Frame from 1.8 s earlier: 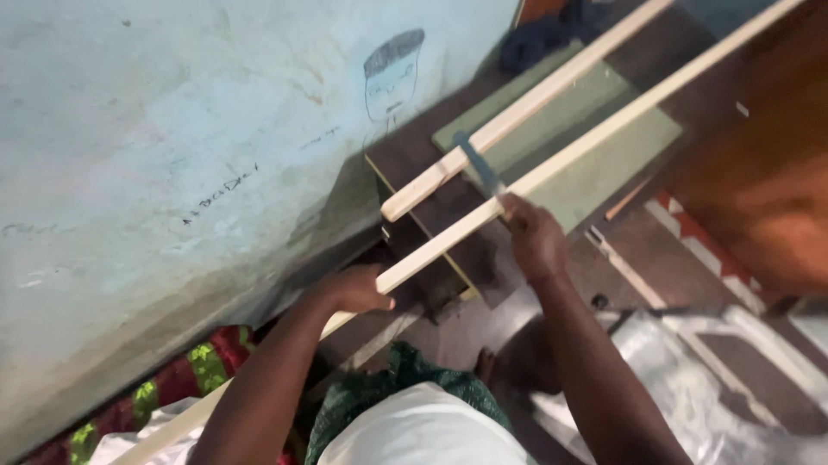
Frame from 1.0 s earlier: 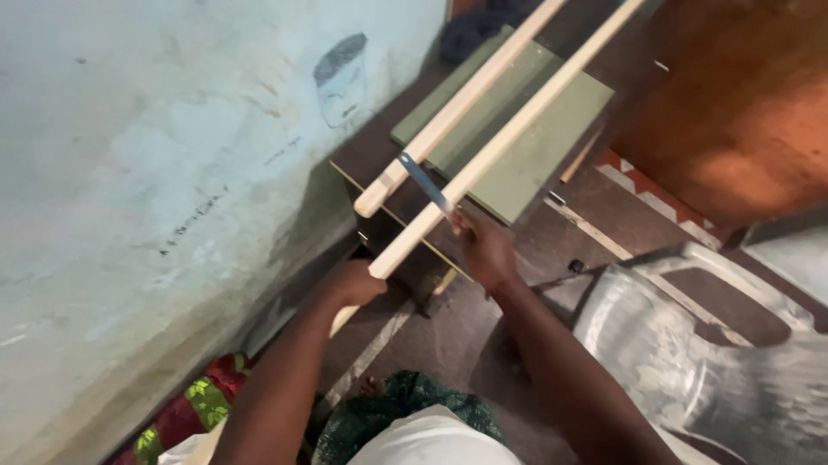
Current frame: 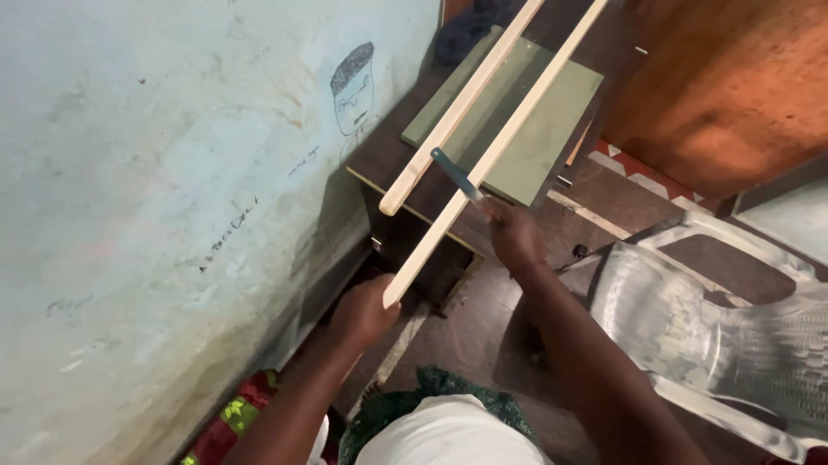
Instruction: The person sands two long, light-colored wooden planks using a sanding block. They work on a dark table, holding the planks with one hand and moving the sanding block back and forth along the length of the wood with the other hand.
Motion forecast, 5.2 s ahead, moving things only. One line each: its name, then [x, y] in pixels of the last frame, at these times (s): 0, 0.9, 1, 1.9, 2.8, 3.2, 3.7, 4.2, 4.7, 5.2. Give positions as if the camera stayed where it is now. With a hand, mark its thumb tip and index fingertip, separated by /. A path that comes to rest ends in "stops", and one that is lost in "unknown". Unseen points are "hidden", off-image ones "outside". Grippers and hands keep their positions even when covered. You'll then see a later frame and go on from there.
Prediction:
long thin light wooden plank: [481, 169] [473, 171] [475, 174] [475, 173] [474, 166] [467, 183] [481, 174] [466, 171] [480, 163] [480, 163]
blue and orange hacksaw blade: [479, 199] [447, 212] [433, 226] [448, 209] [456, 195] [442, 201] [467, 185] [444, 184] [462, 176] [472, 167]
left hand: [400, 304]/[396, 280] [399, 305]/[390, 291] [399, 305]/[391, 291] [395, 305]/[386, 289] [385, 291]/[380, 276] [382, 294]/[371, 269] [402, 269]/[398, 234] [416, 221]/[415, 185] [445, 151]/[461, 128] [457, 153]/[450, 152]
right hand: [494, 217]/[486, 204] [462, 232]/[450, 218] [453, 250]/[440, 231] [467, 226]/[454, 212] [469, 220]/[461, 198] [454, 228]/[448, 203] [473, 215]/[473, 185] [458, 211]/[454, 187] [474, 195]/[470, 182] [484, 181]/[501, 200]

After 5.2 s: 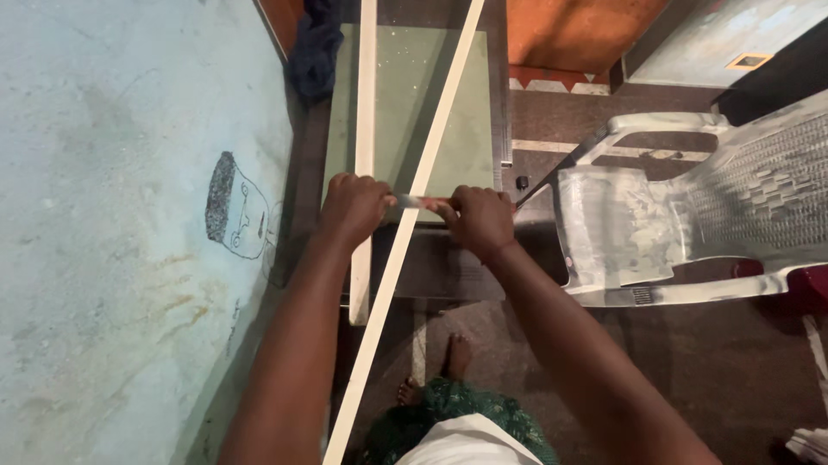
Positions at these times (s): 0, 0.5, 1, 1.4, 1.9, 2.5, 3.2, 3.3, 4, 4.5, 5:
blue and orange hacksaw blade: [414, 201] [395, 243] [385, 259] [422, 160] [402, 231] [401, 247] [412, 217] [402, 256] [419, 215] [432, 144] [403, 252]
left hand: [393, 199]/[386, 199] [371, 235]/[371, 239] [358, 254]/[353, 259] [398, 159]/[391, 156] [365, 232]/[377, 221] [373, 244]/[369, 247] [389, 204]/[376, 216] [376, 255]/[383, 242] [392, 207]/[385, 217] [408, 131]/[409, 136] [371, 253]/[377, 236]
right hand: [433, 209]/[458, 214] [438, 259]/[443, 253] [423, 266]/[428, 261] [453, 164]/[466, 163] [445, 250]/[433, 232] [439, 259]/[430, 245] [450, 237]/[441, 217] [441, 270]/[435, 255] [457, 240]/[446, 218] [463, 161]/[458, 151] [438, 263]/[431, 249]

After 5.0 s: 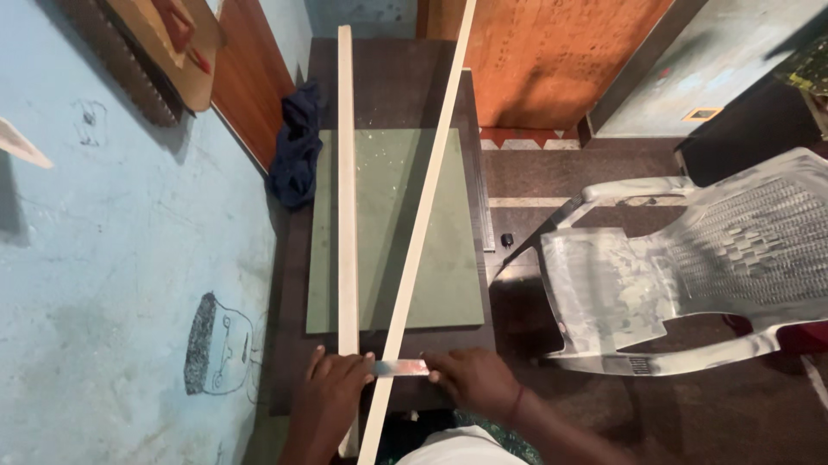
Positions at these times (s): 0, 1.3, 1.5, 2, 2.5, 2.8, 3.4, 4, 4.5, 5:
blue and orange hacksaw blade: [397, 368] [430, 194] [431, 174] [391, 338] [445, 119] [446, 76] [452, 69] [457, 63] [429, 181] [433, 165]
left hand: [364, 374]/[369, 353] [403, 187]/[403, 192] [405, 170]/[409, 167] [358, 350]/[362, 340] [419, 107]/[424, 108] [422, 70]/[423, 77] [370, 280]/[380, 274] [440, 49]/[436, 60] [391, 188]/[399, 182] [397, 164]/[405, 159]
right hand: [435, 377]/[427, 359] [463, 208]/[455, 195] [460, 186]/[456, 181] [435, 337]/[421, 316] [469, 130]/[463, 119] [466, 87]/[462, 83] [450, 288]/[431, 273] [479, 75]/[476, 69] [466, 191]/[455, 178] [466, 181]/[458, 167]

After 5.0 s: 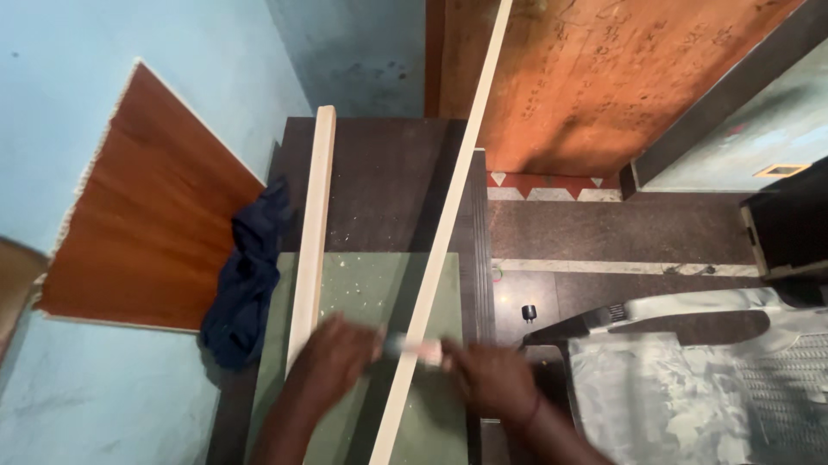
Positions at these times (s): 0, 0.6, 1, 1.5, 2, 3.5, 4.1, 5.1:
blue and orange hacksaw blade: [413, 347] [466, 135] [444, 208] [380, 448] [438, 240] [396, 346] [358, 454] outside
left hand: [364, 352]/[377, 342] [442, 134]/[441, 131] [411, 199]/[403, 217] [342, 452]/[350, 431] [412, 237]/[414, 236] [359, 357]/[362, 346] outside/[327, 449] outside
right hand: [455, 370]/[447, 344] [497, 139]/[493, 131] [474, 222]/[471, 206] outside/[418, 441] [472, 256]/[468, 240] [439, 351]/[434, 341] [407, 455]/[411, 448] outside

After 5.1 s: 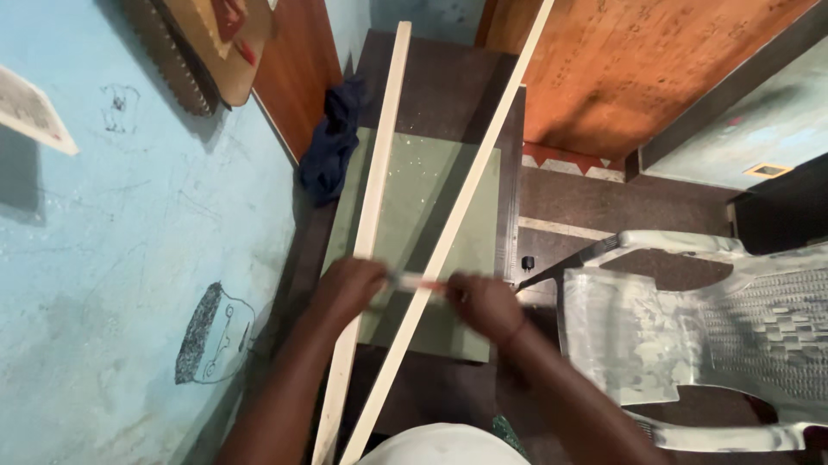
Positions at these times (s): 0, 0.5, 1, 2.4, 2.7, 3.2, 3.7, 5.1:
blue and orange hacksaw blade: [417, 282] [403, 338] [433, 269] [419, 310] [420, 302] [421, 310] [404, 343] [438, 241]
left hand: [384, 287]/[385, 280] [373, 337]/[371, 332] [407, 264]/[407, 261] [389, 313]/[390, 301] [391, 303]/[390, 292] [387, 311]/[387, 303] [366, 340]/[369, 340] [417, 234]/[415, 231]
right hand: [447, 288]/[452, 289] [429, 351]/[440, 348] [455, 279]/[468, 282] [445, 322]/[454, 320] [443, 316]/[454, 316] [450, 320]/[455, 318] [440, 368]/[442, 356] [462, 259]/[475, 264]

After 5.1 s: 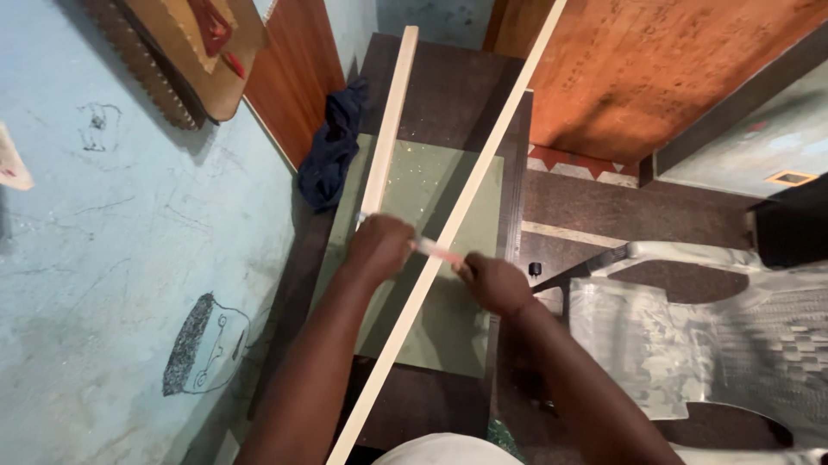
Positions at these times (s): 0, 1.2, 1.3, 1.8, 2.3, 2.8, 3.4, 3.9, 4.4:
blue and orange hacksaw blade: [432, 249] [414, 250] [426, 221] [432, 230] [446, 179] [454, 159] [442, 200] [438, 205] [443, 187]
left hand: [410, 242]/[408, 239] [394, 248]/[384, 247] [407, 218]/[398, 213] [427, 225]/[408, 216] [434, 177]/[426, 173] [439, 158]/[434, 154] [429, 196]/[427, 187] [427, 203]/[424, 196] [431, 184]/[431, 179]
right hand: [456, 267]/[469, 272] [450, 257]/[461, 260] [463, 224]/[475, 228] [470, 242]/[478, 247] [478, 191]/[485, 197] [485, 165]/[492, 175] [476, 207]/[484, 214] [468, 216]/[480, 224] [471, 195]/[487, 208]

